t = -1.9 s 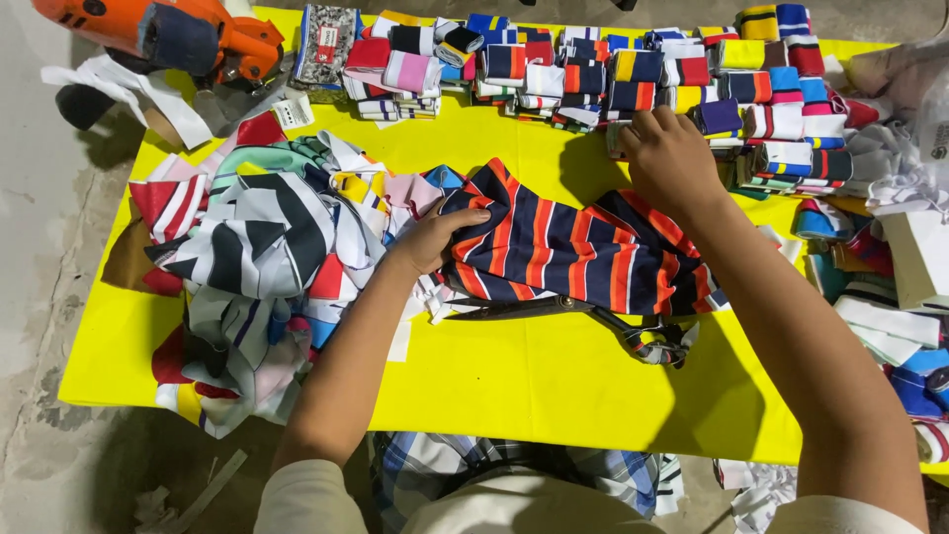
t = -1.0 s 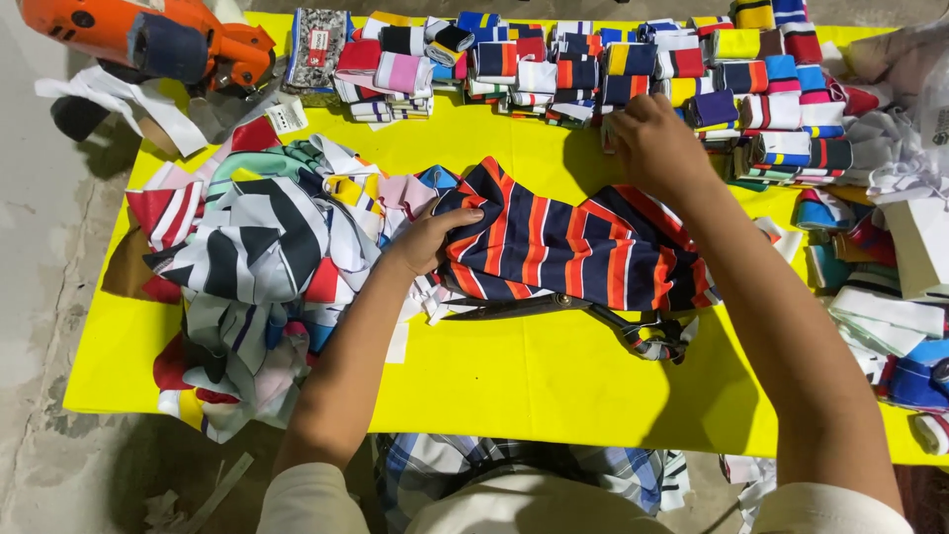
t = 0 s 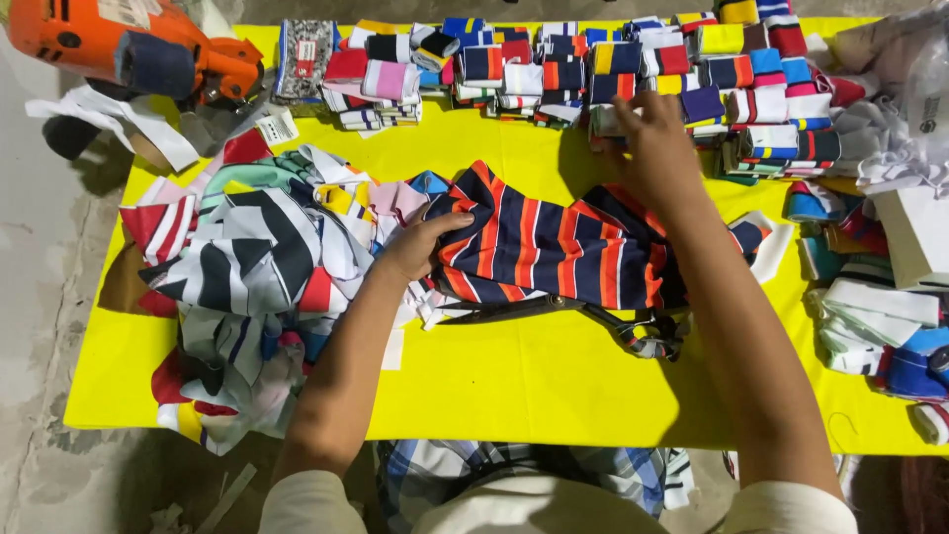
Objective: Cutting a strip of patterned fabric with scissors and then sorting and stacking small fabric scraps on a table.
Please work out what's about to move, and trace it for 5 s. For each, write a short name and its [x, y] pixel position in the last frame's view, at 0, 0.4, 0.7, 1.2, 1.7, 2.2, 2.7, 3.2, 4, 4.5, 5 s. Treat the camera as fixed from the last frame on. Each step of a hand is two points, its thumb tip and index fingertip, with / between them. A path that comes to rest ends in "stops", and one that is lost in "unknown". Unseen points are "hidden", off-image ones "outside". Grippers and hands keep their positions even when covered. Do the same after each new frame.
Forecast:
purple fabric roll: [700, 104] [699, 107] [694, 104] [662, 120] [677, 117] [709, 98] [701, 106] stops
left hand: [471, 215]/[478, 200] [470, 214]/[478, 199] [468, 215]/[475, 197] [469, 214]/[475, 200] [469, 217]/[476, 199] [470, 217]/[477, 200] [473, 213]/[478, 199] [484, 188]/[468, 152] [727, 192]/[732, 162] [733, 181]/[727, 151] [730, 181]/[723, 179]
right hand: [607, 151]/[611, 98] [728, 114]/[720, 84] [695, 117]/[697, 98] [665, 120]/[668, 106] [689, 114]/[693, 103] [734, 86]/[723, 69] [727, 106]/[714, 99] [724, 190]/[758, 118] [789, 186]/[785, 200] [757, 190]/[774, 139] [753, 202]/[771, 150]

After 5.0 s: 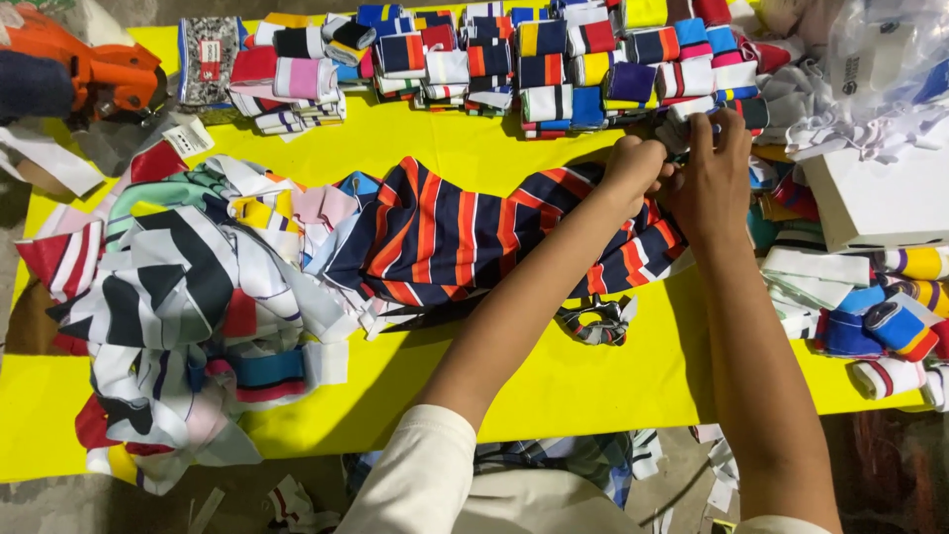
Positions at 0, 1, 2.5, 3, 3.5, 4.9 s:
white fabric roll with blue edge: [688, 114] [695, 129] [429, 152] [457, 122] [489, 90] [492, 120]
left hand: [662, 154]/[658, 152] [656, 153]/[670, 138] [432, 139]/[408, 131] [412, 143]/[411, 130] stops
right hand: [685, 175]/[693, 121] [694, 139]/[710, 127] [446, 165]/[454, 165] [480, 128]/[479, 129] [508, 82]/[502, 73] [506, 119]/[495, 99]

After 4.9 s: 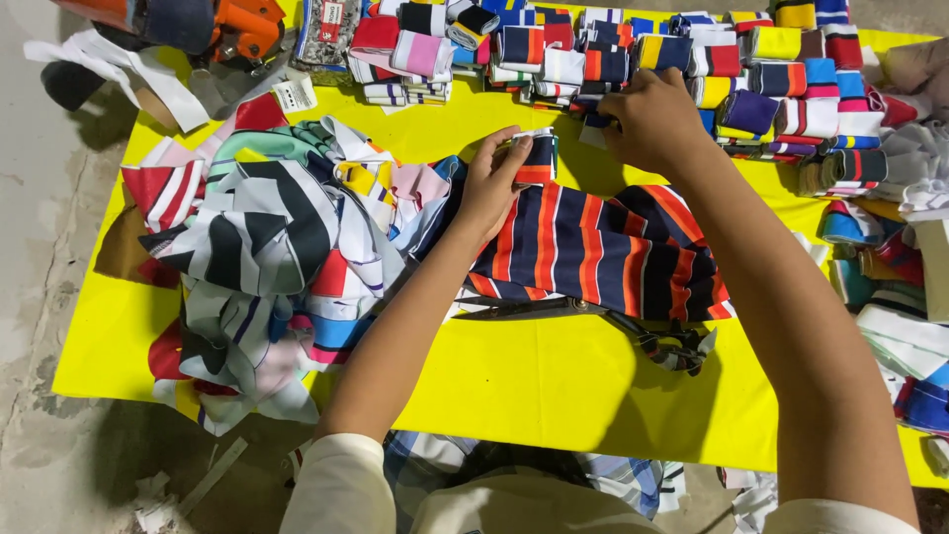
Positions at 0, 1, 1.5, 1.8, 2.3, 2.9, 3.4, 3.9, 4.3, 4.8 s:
navy fabric roll with orange stripe: [535, 157] [535, 154] [566, 147] [604, 94] [595, 124] [599, 135] [588, 136] hidden hidden hidden
right hand: [610, 130]/[601, 108] [589, 119]/[586, 119] [568, 150]/[570, 156] [621, 99]/[622, 96] [605, 137]/[595, 116] [614, 128]/[597, 114] [585, 158]/[575, 115] [592, 140]/[579, 109] [583, 158]/[573, 118] [589, 141]/[578, 112]

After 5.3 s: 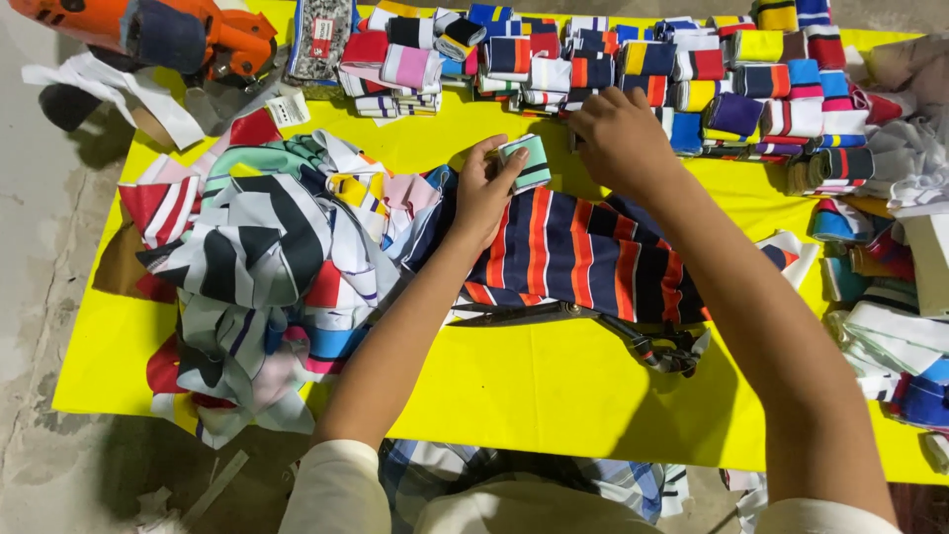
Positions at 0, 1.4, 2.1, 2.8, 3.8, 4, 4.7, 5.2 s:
mint green fabric roll: [525, 162] [588, 132] [586, 138] hidden hidden hidden [586, 135] [586, 135]
plain white fabric roll: hidden [522, 158] [524, 159] [524, 159] [558, 145] [544, 143] [597, 83] [584, 115]
left hand: [521, 153]/[509, 136] [517, 153]/[503, 137] [518, 153]/[503, 136] [517, 151]/[504, 136] [552, 142]/[528, 122] [547, 141]/[526, 129] [537, 150]/[528, 143] [538, 151]/[525, 141]
right hand: [581, 138]/[571, 116] [606, 123]/[598, 110] [581, 161]/[574, 120] [591, 162]/[566, 136] [577, 158]/[584, 137] [549, 172]/[555, 148] [614, 97]/[611, 84] [595, 134]/[594, 112]

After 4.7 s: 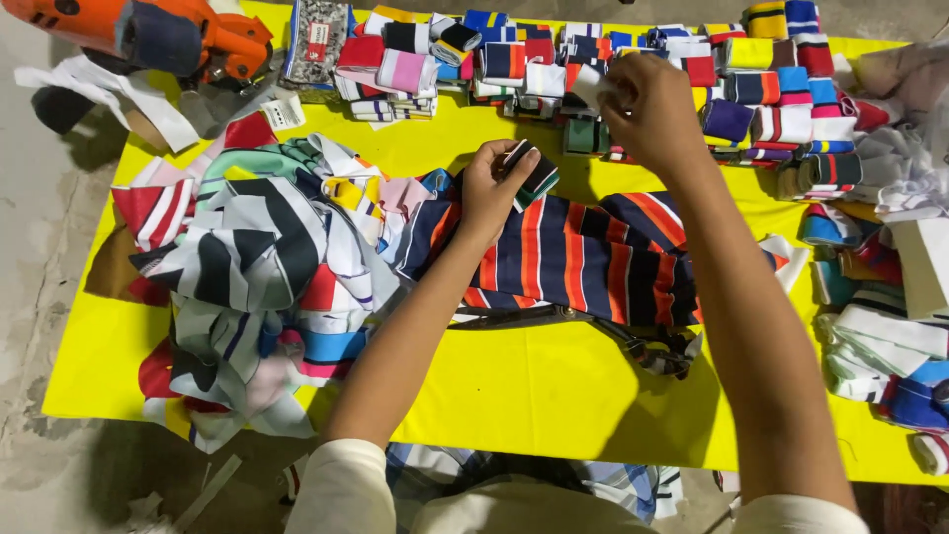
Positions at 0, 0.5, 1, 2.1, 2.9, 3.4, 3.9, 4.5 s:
plain white fabric roll: [592, 88] [579, 119] [580, 130] [593, 129] [593, 129] hidden hidden hidden
black fabric roll with white stripes: [529, 168] [531, 169] [530, 167] [548, 159] [622, 96] [588, 123] [589, 131] [594, 129]
dark green fabric roll: hidden hidden hidden [535, 189] [541, 182] [537, 182] [539, 182] [544, 171]
left hand: [532, 153]/[523, 146] [533, 154]/[521, 144] [532, 153]/[518, 143] [549, 158]/[533, 149] [545, 167]/[537, 154] [544, 168]/[536, 154] [544, 169]/[534, 151] [546, 157]/[532, 135]
right hand: [608, 102]/[605, 89] [590, 138]/[588, 116] [583, 158]/[585, 125] [565, 169]/[564, 160] [616, 94]/[620, 82] [603, 151]/[598, 114] [595, 154]/[583, 131] [553, 174]/[547, 157]

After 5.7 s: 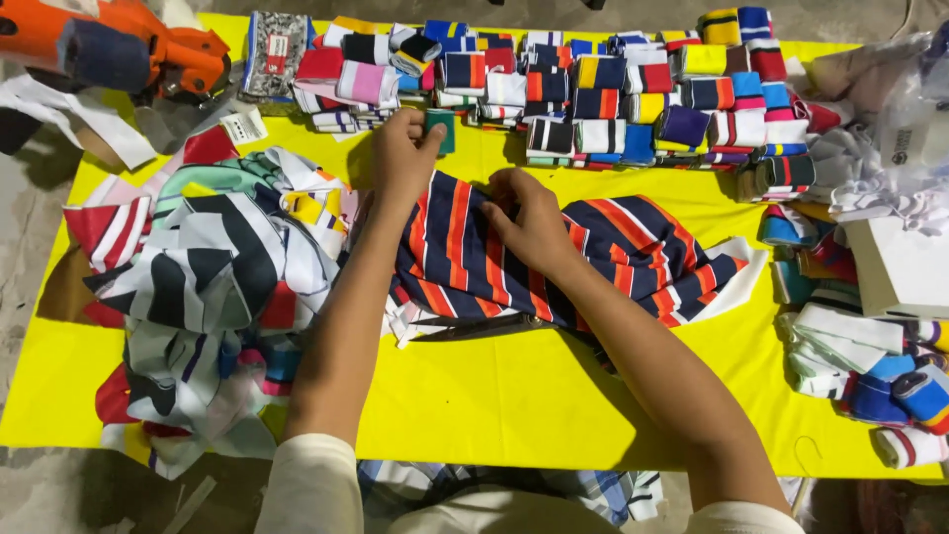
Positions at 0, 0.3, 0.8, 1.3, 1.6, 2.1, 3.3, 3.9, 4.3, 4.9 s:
dark green fabric roll: [439, 132] [501, 154] [506, 155] [499, 142] stops
stack of dark fabric rolls with red stripe: [787, 171] [787, 171] [787, 171] [787, 171] [787, 171] [778, 178] [773, 142] [535, 203] stops
left hand: [440, 127]/[433, 122] [500, 155]/[505, 146] [500, 170]/[508, 140] [490, 157]/[508, 141] [504, 159]/[516, 149] [493, 156]/[498, 138] [533, 152]/[537, 130] [525, 148]/[564, 182] [510, 151]/[549, 183] [511, 151]/[551, 181]
right hand: [487, 205]/[490, 183] [484, 219]/[478, 204] [481, 223]/[476, 205] [479, 223]/[475, 205] [484, 224]/[476, 206] [773, 166]/[791, 149] [743, 164]/[782, 134] [517, 241]/[531, 171] [516, 247]/[520, 162] [530, 230]/[519, 147]

